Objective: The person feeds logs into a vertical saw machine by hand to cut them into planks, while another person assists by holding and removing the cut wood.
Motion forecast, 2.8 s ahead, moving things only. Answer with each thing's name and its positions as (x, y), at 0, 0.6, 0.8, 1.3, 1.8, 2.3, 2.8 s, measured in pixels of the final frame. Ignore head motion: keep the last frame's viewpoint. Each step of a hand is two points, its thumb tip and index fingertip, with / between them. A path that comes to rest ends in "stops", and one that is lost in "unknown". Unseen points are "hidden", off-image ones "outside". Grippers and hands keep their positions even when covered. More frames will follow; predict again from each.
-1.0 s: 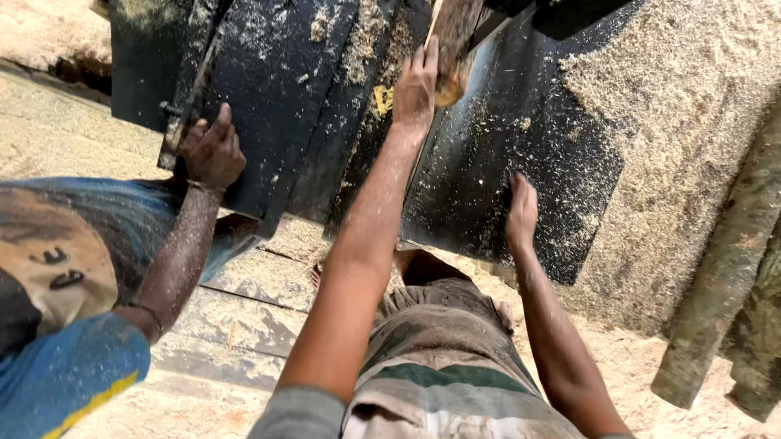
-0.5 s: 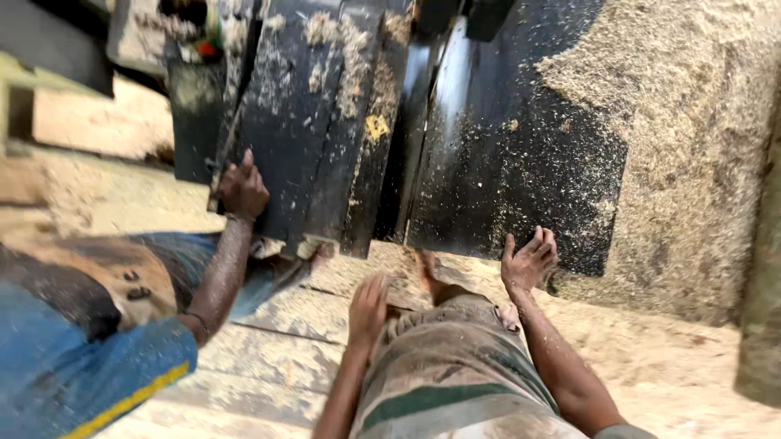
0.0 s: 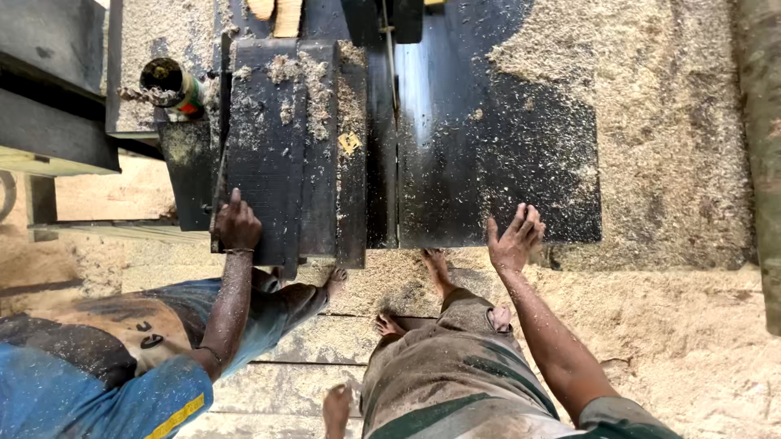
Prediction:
short bark-covered log: hidden hidden (441, 65) (460, 141) (426, 244) (417, 173) (411, 124)
left hand: (356, 375)/(346, 376) (370, 325)/(359, 322) (359, 351)/(346, 349) (384, 340)/(376, 332) (415, 329)/(426, 334) (410, 268)/(417, 272) (418, 214)/(417, 236)
right hand: (489, 220)/(524, 204) (517, 213)/(517, 208) (533, 212)/(534, 209) (445, 207)/(483, 179) (426, 316)/(447, 291) (423, 242)/(436, 223) (422, 186)/(433, 167)

